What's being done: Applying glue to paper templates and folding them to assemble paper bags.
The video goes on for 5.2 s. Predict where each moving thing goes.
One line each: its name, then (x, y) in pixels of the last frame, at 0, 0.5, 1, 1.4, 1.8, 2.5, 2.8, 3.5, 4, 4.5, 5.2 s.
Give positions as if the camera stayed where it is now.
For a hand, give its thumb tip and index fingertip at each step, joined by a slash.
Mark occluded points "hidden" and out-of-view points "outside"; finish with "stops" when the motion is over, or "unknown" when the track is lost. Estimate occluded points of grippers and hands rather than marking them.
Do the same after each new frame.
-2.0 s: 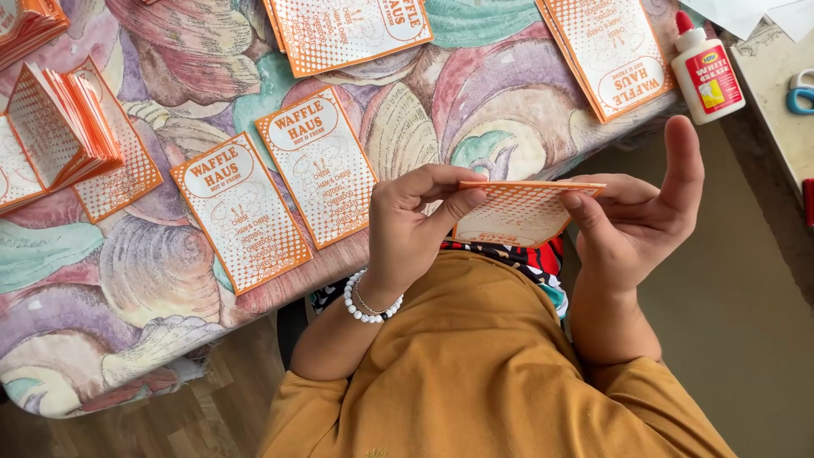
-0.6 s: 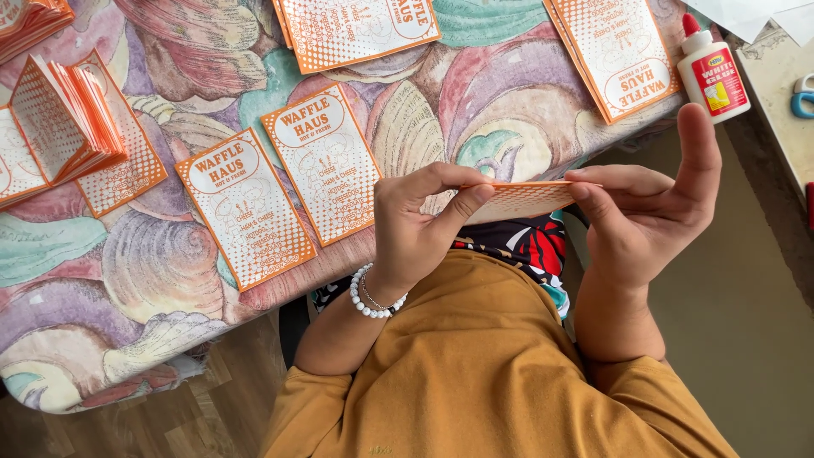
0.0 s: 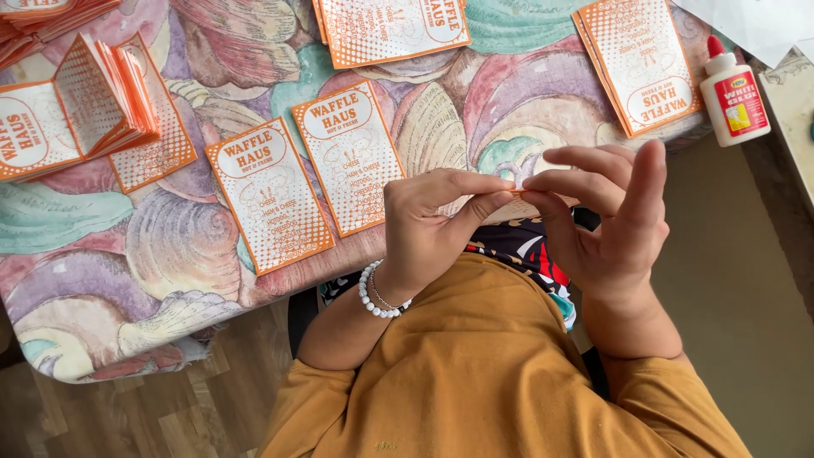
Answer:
orange and white Waffle Haus paper bag: (519, 200) (520, 205) (514, 206) (524, 187) (544, 185) (549, 193) (549, 195) (519, 190) (508, 181) (514, 188) (493, 185)
left hand: (510, 196)/(505, 189) (492, 186)/(488, 182) (545, 235)/(530, 141) (470, 164)/(463, 178) (466, 167)/(461, 162) (472, 171)/(468, 168) (475, 173)/(473, 163) (484, 171)/(480, 165) (451, 164)/(446, 162) (445, 166)/(436, 170) (453, 170)/(438, 172)
right hand: (534, 183)/(652, 151) (577, 177)/(747, 103) (539, 191)/(686, 111) (608, 196)/(730, 87) (606, 157)/(765, 85) (637, 155)/(763, 89) (638, 153)/(758, 87) (503, 155)/(517, 163) (638, 161)/(680, 79) (587, 134)/(691, 62) (474, 159)/(508, 98)

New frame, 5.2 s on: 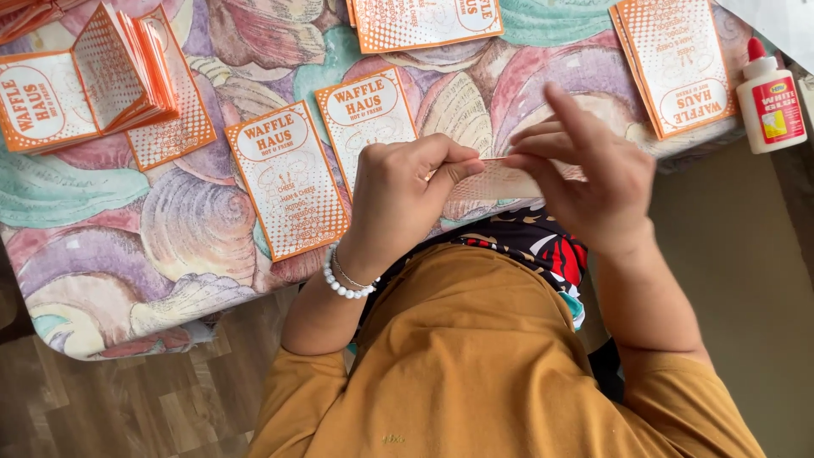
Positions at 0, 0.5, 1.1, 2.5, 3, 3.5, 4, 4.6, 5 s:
orange and white Waffle Haus paper bag: (524, 181) (524, 179) (762, 56) (669, 84) stops
orange and white Waffle Haus paper bag: (369, 134) (369, 134) (387, 136) (524, 101) (523, 108) (516, 112) (501, 114) (483, 107) (482, 111)
white glue bottle with red tip: (769, 103) (769, 103) (769, 103) (769, 103) (769, 103) (738, 140) (710, 173) (496, 178) (493, 172)
left hand: (483, 163)/(467, 165) (459, 159)/(449, 161) (443, 210)/(432, 163) (462, 201)/(450, 163) (456, 213)/(458, 175) (466, 228)/(465, 190) (451, 220)/(462, 195) (447, 220)/(470, 188) (449, 221)/(465, 196)
right hand: (504, 153)/(550, 91) (630, 207)/(713, 79) (745, 89)/(778, 65) (580, 120)/(598, 68) (700, 108)/(733, 81) unknown

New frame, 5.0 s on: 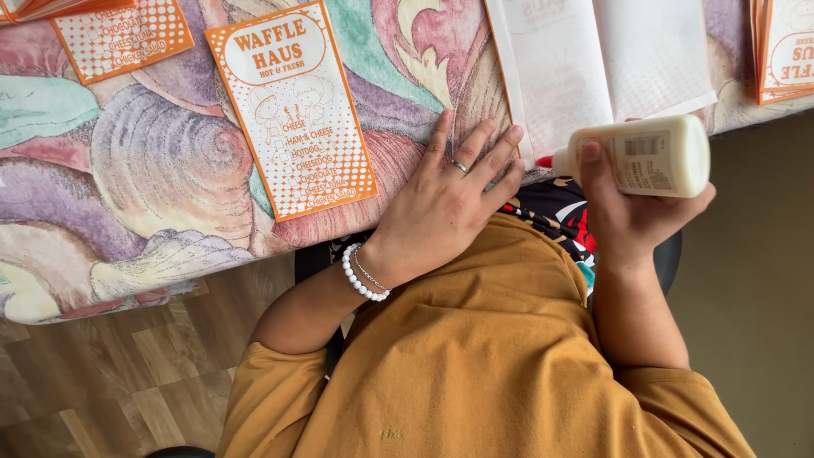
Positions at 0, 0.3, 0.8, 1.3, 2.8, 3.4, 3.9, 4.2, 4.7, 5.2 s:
orange and white Waffle Haus paper bag: (603, 57) (603, 62) (603, 66) (603, 69) (602, 75) (606, 75) (607, 77) (607, 79) (608, 80) (622, 75)
white glue bottle with red tip: (633, 158) (623, 168) (624, 167) (657, 151) (665, 161) (716, 138) (736, 143) (728, 139) (730, 148) (776, 144)
left hand: (497, 193)/(520, 163) (494, 191)/(520, 168) (491, 191)/(516, 171) (487, 192)/(516, 172) (490, 193)/(514, 170) (492, 191)/(514, 169) (493, 191)/(514, 170) (491, 194)/(516, 170) (493, 199)/(517, 172) (500, 184)/(536, 150)
right hand: (593, 151)/(673, 171) (580, 161)/(668, 180) (587, 159)/(673, 186) (616, 150)/(696, 173) (638, 151)/(721, 175) (703, 122)/(752, 133) (757, 125)/(760, 132) (712, 122)/(761, 128) (705, 134)/(766, 149) (741, 131)/(774, 143)

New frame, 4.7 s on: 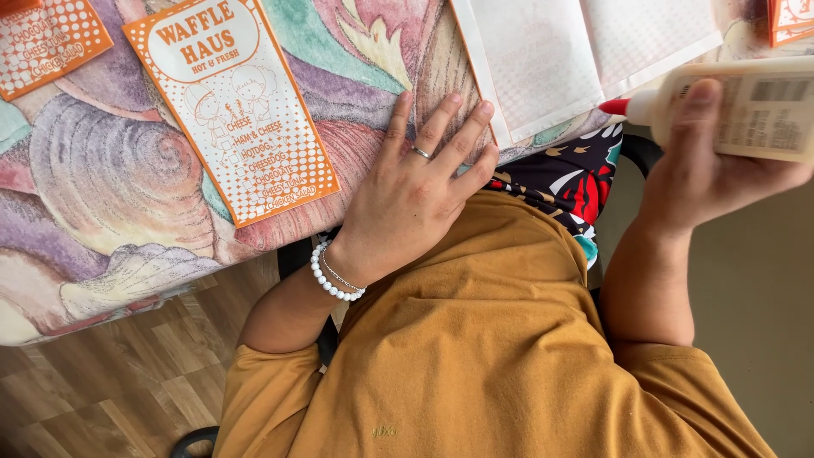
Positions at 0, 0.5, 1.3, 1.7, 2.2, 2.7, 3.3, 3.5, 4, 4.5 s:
orange and white Waffle Haus paper bag: (588, 36) (601, 29) (572, 35) outside outside outside outside outside outside outside
white glue bottle with red tip: (730, 109) (764, 99) outside outside (805, 113) (649, 112) (680, 101) (630, 133) (660, 119) (687, 103)
left hand: (468, 183)/(492, 152) (473, 167)/(506, 127) (537, 94)/(567, 26) (554, 77)/(589, 5) (514, 94)/(523, 45) (521, 114)/(509, 48) (520, 114)/(506, 40) stops
right hand: (707, 89)/(780, 102) (751, 81)/(791, 92) outside outside (788, 99)/outside (609, 102)/(639, 99) (638, 86)/(690, 78) (599, 118)/(679, 111) (629, 108)/(731, 114) (659, 80)/(722, 66)

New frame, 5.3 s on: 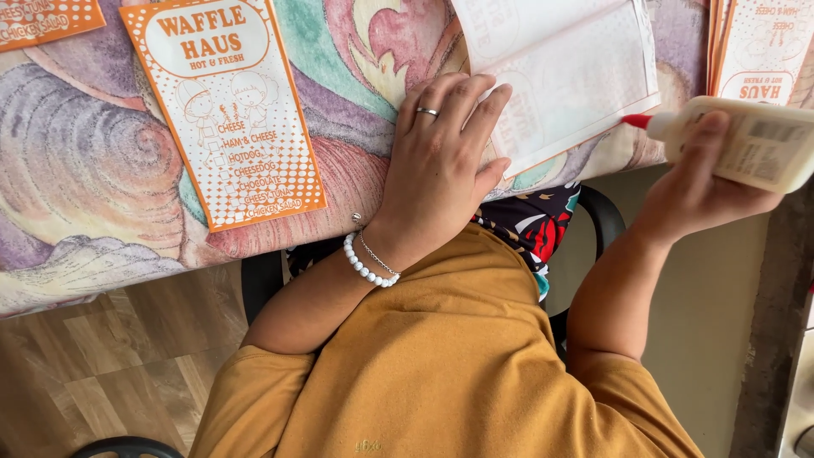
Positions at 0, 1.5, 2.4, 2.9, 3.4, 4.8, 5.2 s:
orange and white Waffle Haus paper bag: (557, 38) (560, 34) (565, 33) (568, 31) (570, 35) (586, 41) (620, 47)
white glue bottle with red tip: (738, 140) (775, 100) (777, 108) (672, 155) (632, 181) (735, 187) outside
left hand: (506, 157)/(507, 91) (508, 151)/(506, 91) (511, 153)/(510, 91) (513, 152)/(516, 88) (514, 155)/(516, 89) (519, 162)/(529, 93) (527, 99)/(503, 16)
right hand: (721, 115)/(771, 124) (741, 136)/(801, 155) (722, 140)/(790, 157) (605, 182)/(663, 184) (576, 194)/(628, 194) (632, 166)/(705, 184) outside

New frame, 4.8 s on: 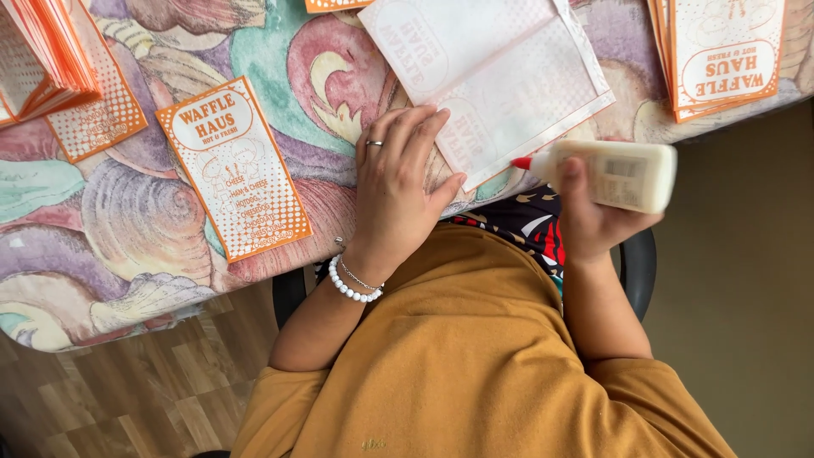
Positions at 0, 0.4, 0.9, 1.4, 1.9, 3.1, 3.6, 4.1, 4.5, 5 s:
orange and white Waffle Haus paper bag: (488, 64) (500, 66) (540, 53) (545, 111) (557, 114) (556, 219) (551, 247) (560, 219) (554, 224) (554, 229)
white glue bottle with red tip: (605, 173) outside outside outside stops
left hand: (462, 175)/(445, 116) (434, 123)/(384, 66) (452, 97)/(396, 4) (463, 120)/(461, 19) (504, 129)/(507, 66) (523, 198)/(515, 187) (515, 207)/(513, 203) (541, 225)/(541, 204) (538, 226)/(538, 213) (539, 227)/(542, 212)
right hand: (588, 162)/(663, 170) outside outside outside (796, 230)/outside (620, 187)/outside (616, 201)/(798, 128) (585, 205)/(768, 126) (594, 203)/(791, 125) (588, 208)/(787, 123)

